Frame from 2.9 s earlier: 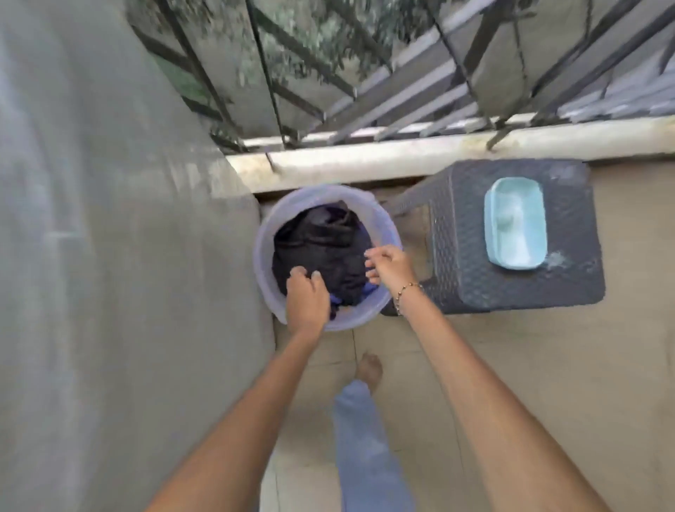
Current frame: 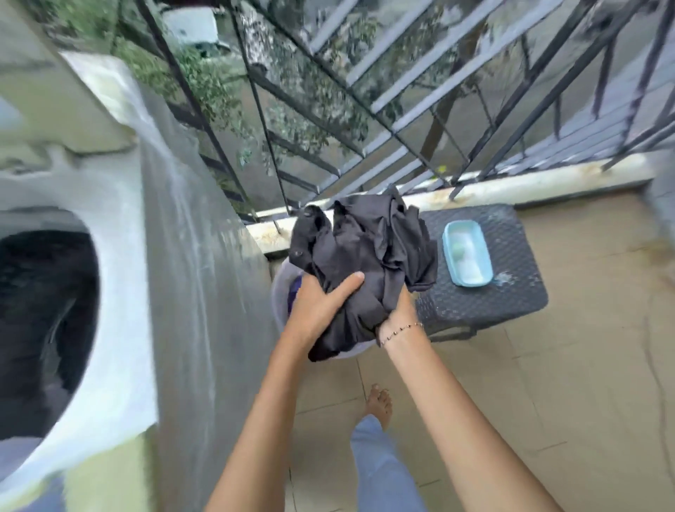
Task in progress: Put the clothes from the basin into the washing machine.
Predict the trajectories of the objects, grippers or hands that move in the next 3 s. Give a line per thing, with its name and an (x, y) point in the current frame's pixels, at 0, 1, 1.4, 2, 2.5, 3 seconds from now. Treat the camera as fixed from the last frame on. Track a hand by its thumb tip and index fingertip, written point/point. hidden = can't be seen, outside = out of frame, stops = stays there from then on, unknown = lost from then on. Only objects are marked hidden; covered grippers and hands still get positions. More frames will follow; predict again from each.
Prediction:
dark grey garment: (362, 264) outside outside (59, 357) stops
left hand: (363, 271)/(342, 252) outside outside outside (125, 163)/(195, 188) (325, 268)/(338, 286)
right hand: (387, 275)/(375, 280) outside outside/(27, 295) outside (260, 218)/(243, 222) (366, 254)/(357, 260)

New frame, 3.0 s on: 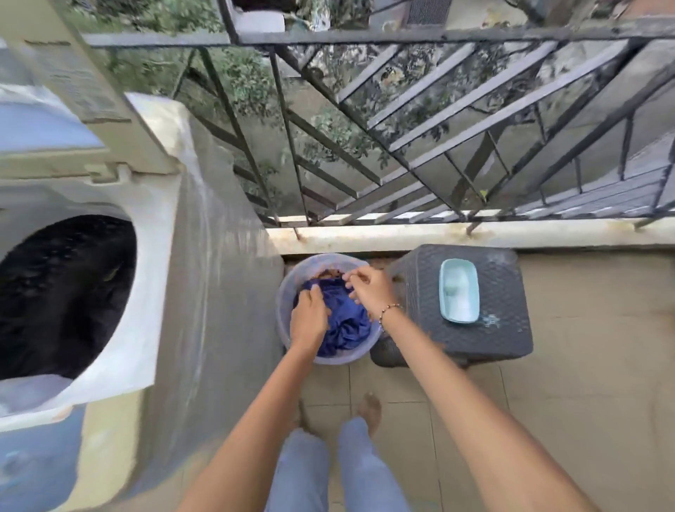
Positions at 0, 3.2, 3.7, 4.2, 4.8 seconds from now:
blue curtain with metal eyelets: (340, 317) (324, 321) (325, 326) (326, 331) (337, 306)
left hand: (314, 284)/(325, 301) (320, 279)/(323, 283) unknown
right hand: (353, 277)/(344, 282) (337, 324)/(339, 295) unknown

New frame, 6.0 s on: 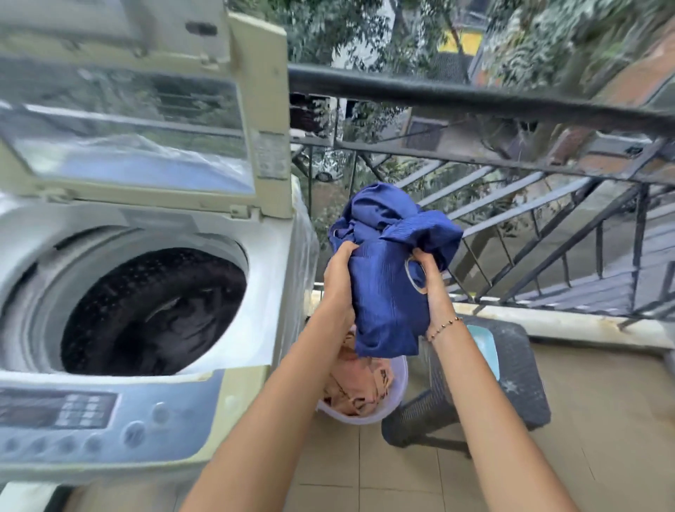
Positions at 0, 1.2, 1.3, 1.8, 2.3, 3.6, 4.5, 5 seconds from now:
blue curtain with metal eyelets: (388, 264) (171, 295) (168, 310) (175, 330) (175, 330) (175, 330) hidden hidden
salmon-orange cloth: (356, 382) (356, 382) (356, 382) (356, 382) (356, 382) (356, 382) (351, 369) (355, 356)
left hand: (367, 242)/(375, 252) (100, 245)/(115, 272) (77, 253)/(77, 268) (108, 262)/(122, 274) (180, 251)/(192, 255) (376, 315)/(381, 324) (341, 394)/(320, 384) (352, 361)/(358, 361)
right hand: (407, 247)/(388, 253) (145, 260)/(167, 276) (147, 285)/(179, 297) (146, 278)/(159, 284) (202, 259)/(204, 264) (408, 315)/(406, 317) (362, 388)/(359, 384) (347, 343)/(348, 355)

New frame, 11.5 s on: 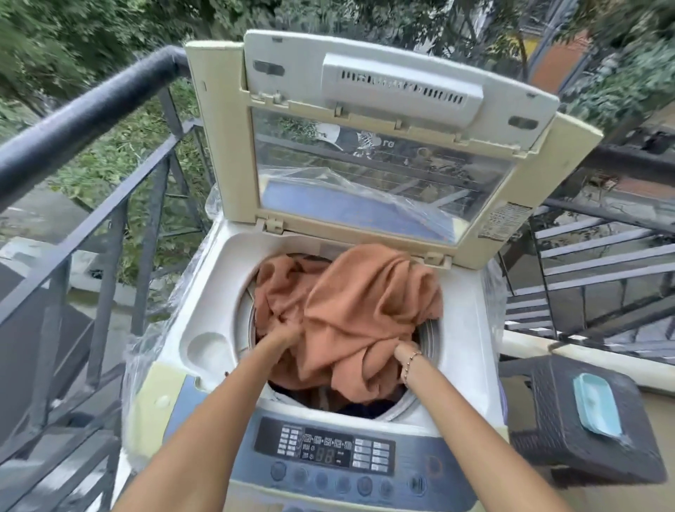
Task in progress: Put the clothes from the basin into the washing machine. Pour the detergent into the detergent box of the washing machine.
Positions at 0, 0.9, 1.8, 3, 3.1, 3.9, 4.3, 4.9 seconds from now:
salmon-orange cloth: (348, 317) (339, 353) stops
light blue detergent tub: (597, 404) (597, 404) (597, 404) (597, 404) (597, 404) (597, 404) (597, 402) (583, 345)
small pale green scoop: hidden hidden hidden hidden hidden (598, 398) (598, 398) (575, 340)
left hand: (311, 312)/(291, 316) (330, 240)/(327, 258) (325, 257)/(322, 267) (406, 285)/(417, 297) (447, 282)/(459, 293) (592, 366)/(590, 374) (565, 369)/(561, 377) (563, 337)/(557, 348)
right hand: (381, 343)/(382, 343) (367, 258)/(364, 260) (364, 269)/(361, 278) (440, 273)/(437, 272) (481, 272)/(479, 271) (620, 410)/(612, 405) (622, 430)/(605, 419) (613, 374)/(602, 363)

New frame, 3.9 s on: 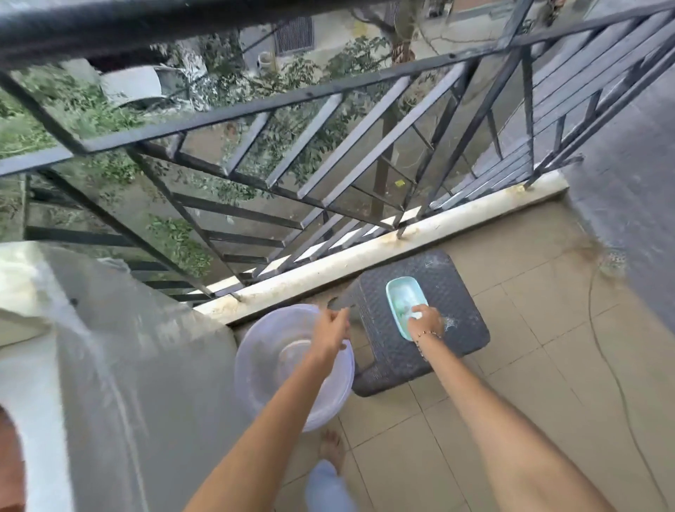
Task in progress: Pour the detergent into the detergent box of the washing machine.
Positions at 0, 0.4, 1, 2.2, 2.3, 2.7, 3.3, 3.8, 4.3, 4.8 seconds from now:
light blue detergent tub: (406, 304) (407, 307) (332, 287) outside outside outside outside outside outside outside
small pale green scoop: (402, 307) (402, 307) (322, 285) outside outside outside outside outside outside outside
left hand: (347, 309)/(348, 321) (337, 317)/(339, 326) (289, 304)/(305, 310) outside outside outside outside outside outside outside
right hand: (414, 319)/(410, 312) (431, 327)/(418, 321) (364, 312)/(352, 303) outside outside outside outside outside outside outside

